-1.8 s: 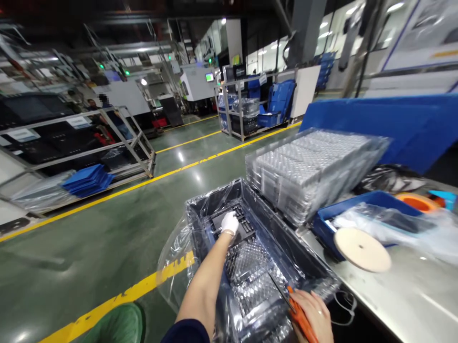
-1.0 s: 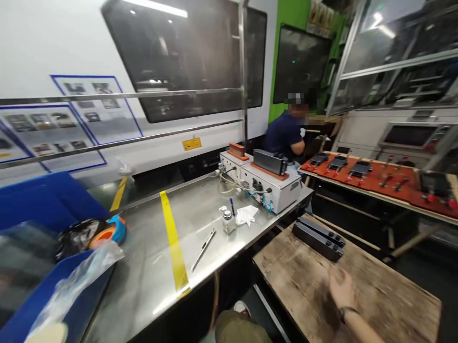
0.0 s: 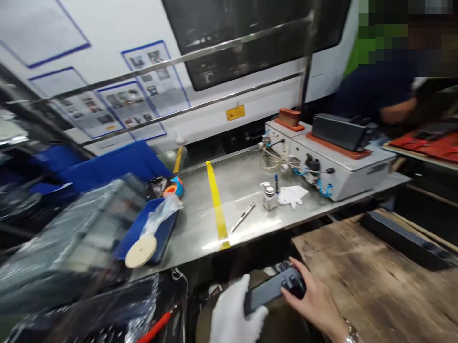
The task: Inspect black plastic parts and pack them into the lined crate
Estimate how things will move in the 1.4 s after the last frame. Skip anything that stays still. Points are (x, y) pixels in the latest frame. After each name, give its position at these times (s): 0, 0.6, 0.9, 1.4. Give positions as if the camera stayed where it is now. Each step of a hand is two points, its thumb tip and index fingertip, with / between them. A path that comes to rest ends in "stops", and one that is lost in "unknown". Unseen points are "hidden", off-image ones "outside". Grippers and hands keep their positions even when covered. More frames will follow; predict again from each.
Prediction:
black plastic housing: (274, 289) (211, 334) outside (209, 334)
silver utility knife: (243, 217) (245, 220) (248, 219) (240, 281)
left hand: (263, 324)/(248, 282) (203, 338)/(202, 310) outside/(198, 317) (174, 325)/(186, 310)
right hand: (284, 285)/(288, 261) (240, 213)/(246, 212) (245, 224)/(255, 222) (242, 281)/(248, 279)

